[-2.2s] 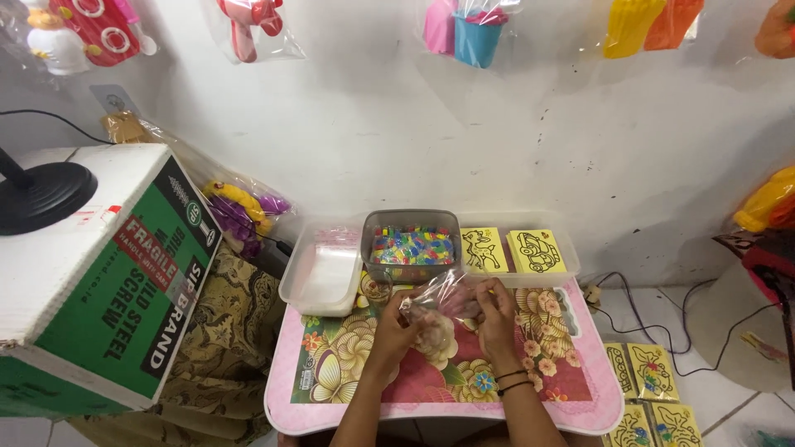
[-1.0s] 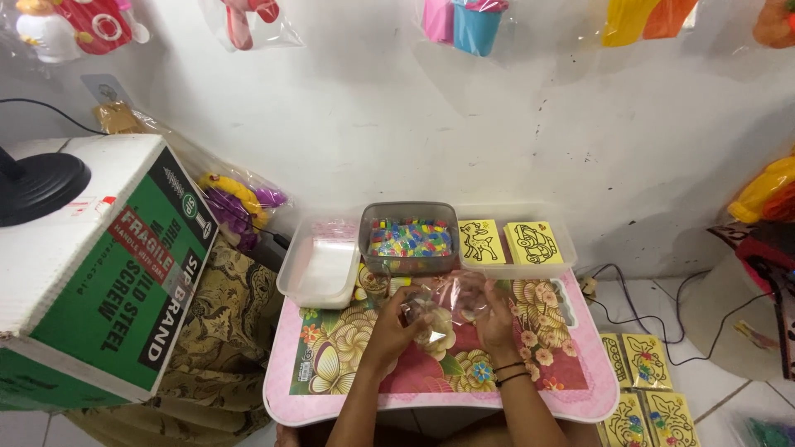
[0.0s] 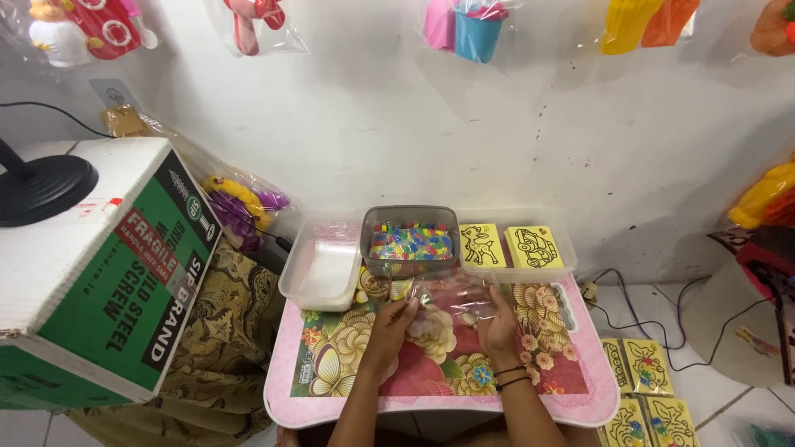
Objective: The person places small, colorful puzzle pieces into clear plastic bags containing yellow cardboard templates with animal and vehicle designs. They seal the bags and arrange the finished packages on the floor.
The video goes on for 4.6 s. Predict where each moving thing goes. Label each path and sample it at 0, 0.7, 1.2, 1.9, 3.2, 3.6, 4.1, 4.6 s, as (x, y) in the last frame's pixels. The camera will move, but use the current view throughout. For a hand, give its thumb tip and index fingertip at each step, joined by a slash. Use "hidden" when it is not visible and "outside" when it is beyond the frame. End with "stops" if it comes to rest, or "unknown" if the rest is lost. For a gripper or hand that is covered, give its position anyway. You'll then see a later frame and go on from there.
left hand: (415, 303)/(425, 304) (408, 303)/(420, 314) (410, 307)/(424, 312) (413, 307)/(426, 319) (408, 307)/(425, 314) (400, 306)/(422, 314) (408, 302)/(417, 318) (420, 301)/(414, 294)

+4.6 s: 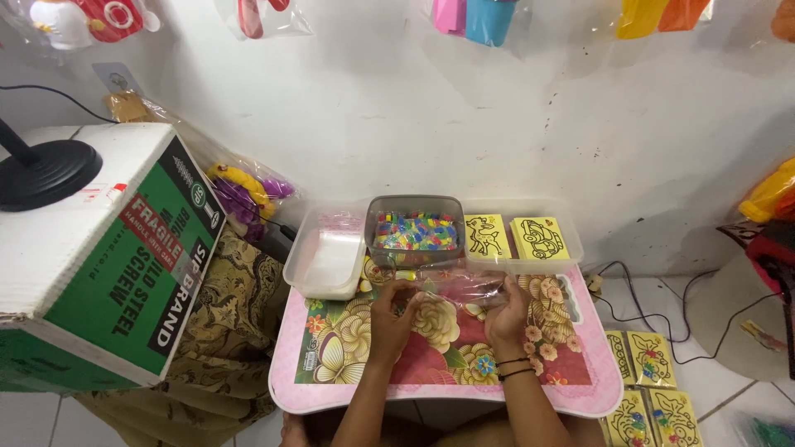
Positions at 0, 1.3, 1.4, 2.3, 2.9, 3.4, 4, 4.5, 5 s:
clear plastic bag: (456, 286) (449, 299) (450, 298) (455, 295) (455, 294) (456, 296) (456, 303) stops
yellow card with deer drawing: (487, 236) (487, 236) (487, 236) (487, 236) (485, 227) (519, 217) (516, 283) (510, 285) (492, 300)
left hand: (424, 294)/(417, 286) (427, 306)/(436, 306) (425, 305)/(428, 304) (425, 303)/(430, 302) (426, 302)/(431, 304) (425, 304)/(431, 307) (425, 307)/(430, 308) stops
right hand: (512, 276)/(488, 274) (496, 278)/(474, 281) (491, 282)/(470, 269) (497, 239)/(514, 242) (497, 233)/(507, 240) (523, 243)/(558, 201) (521, 297)/(546, 278) (510, 295)/(544, 275) (513, 298)/(524, 277)

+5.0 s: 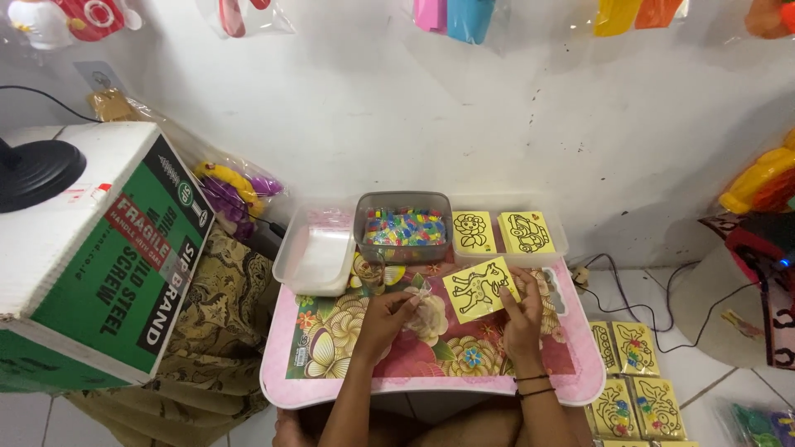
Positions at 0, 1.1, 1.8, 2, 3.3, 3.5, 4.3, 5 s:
yellow card with deer drawing: (481, 289) (456, 296) (446, 300) (443, 302) (437, 303) (439, 296) (437, 294) (432, 300)
left hand: (415, 298)/(424, 304) (421, 303)/(426, 301) (419, 302)/(424, 302) (418, 302)/(423, 305) (416, 295)/(420, 282) (417, 303)/(425, 295) (420, 306)/(425, 310) (415, 304)/(421, 308)
right hand: (502, 287)/(512, 267) (489, 294)/(489, 284) (476, 305)/(475, 283) (476, 304)/(473, 288) (471, 305)/(475, 291) (474, 304)/(480, 291) (473, 313)/(472, 287) (475, 314)/(469, 295)

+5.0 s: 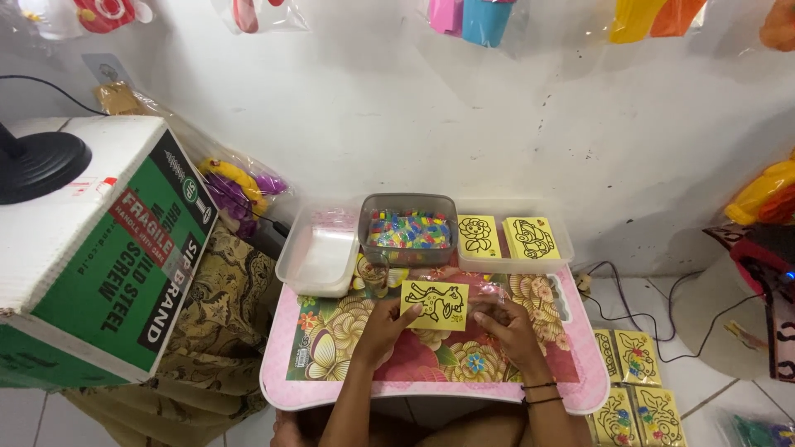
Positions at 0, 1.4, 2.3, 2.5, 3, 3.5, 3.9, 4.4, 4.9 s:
clear plastic bag: (450, 302) (431, 301) (428, 302) (430, 298) (440, 307) (443, 308) (439, 312) stops
yellow card with deer drawing: (435, 305) (420, 305) (419, 305) (419, 304) (422, 310) stops
bunch of small colorful pieces: hidden hidden (397, 217) (436, 220) (483, 301) (489, 301) (459, 307) (461, 302) (441, 304)
right hand: (477, 320)/(472, 301) (429, 234)/(421, 227) (394, 218)/(391, 214) (428, 225)/(434, 218) (496, 300)/(496, 286) (509, 302)/(507, 287) (472, 304)/(476, 293) (478, 298)/(487, 282) (451, 300)/(466, 283)

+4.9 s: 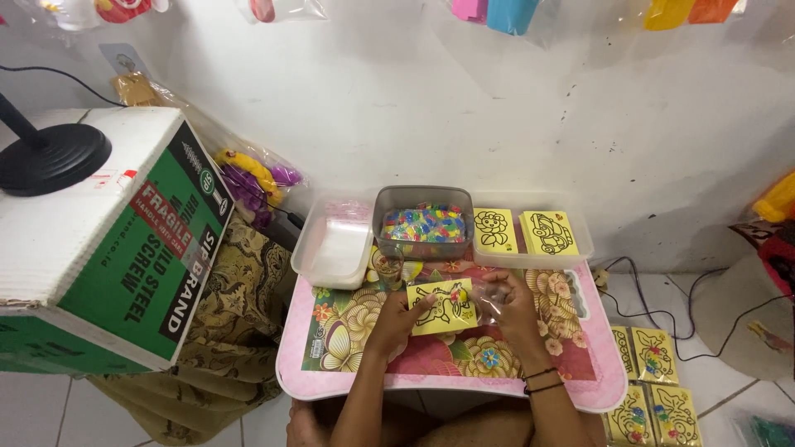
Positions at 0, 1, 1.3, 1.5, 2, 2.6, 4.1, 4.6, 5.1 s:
clear plastic bag: (455, 304) (456, 311) (458, 311) (459, 310) (457, 310) (458, 310) (452, 299) (448, 296) (436, 303)
bunch of small colorful pieces: (460, 298) (454, 303) (454, 301) (453, 300) (451, 299) (447, 296) (429, 285) (426, 286) hidden
left hand: (431, 298)/(437, 307) (435, 301)/(440, 307) (439, 302)/(440, 309) (433, 295)/(436, 306) (426, 293)/(435, 299) (430, 292)/(438, 300) (420, 287)/(431, 298) (418, 290)/(424, 298) (415, 294)/(419, 296)
right hand: (470, 294)/(486, 277) (460, 298)/(456, 294) (460, 300)/(462, 293) (460, 298)/(463, 293) (461, 302)/(461, 296) (459, 300)/(460, 292) (487, 277)/(486, 275) (512, 263)/(513, 255) (381, 264)/(381, 261)

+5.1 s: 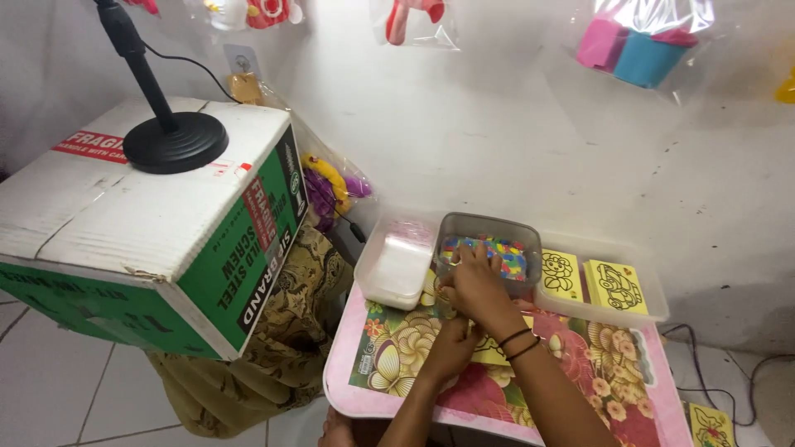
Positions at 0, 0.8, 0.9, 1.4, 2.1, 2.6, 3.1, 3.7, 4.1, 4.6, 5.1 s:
clear plastic bag: (503, 343) (510, 339) (511, 339) (511, 338) (520, 338) (520, 344) (528, 353) (526, 352) stops
yellow card with deer drawing: (493, 344) (500, 339) (501, 339) (500, 337) (503, 336) (503, 342) (511, 352) (510, 349) (512, 351) (508, 346) (508, 345)
bunch of small colorful pieces: hidden hidden hidden (492, 321) (494, 321) (496, 323) (503, 331) stops
thin wooden stick: hidden hidden hidden (510, 264) (568, 340) (555, 346) hidden hidden hidden hidden hidden
left hand: (482, 329)/(484, 332) (485, 327)/(481, 339) (485, 326)/(480, 340) (486, 322)/(490, 333) (484, 321)/(493, 330) (487, 326)/(495, 332) (498, 332)/(499, 340) (493, 331)/(499, 338) (521, 365)/(511, 338) (508, 360)/(499, 330) (508, 360)/(501, 332)
right hand: (450, 292)/(449, 289) (444, 291)/(441, 290) (444, 288)/(441, 290) (516, 272)/(510, 264) (587, 338)/(597, 326) (569, 349)/(572, 340) (557, 363)/(560, 353) (544, 367)/(548, 361) (535, 369)/(540, 364) (541, 367)/(541, 358) (569, 352)/(545, 338)

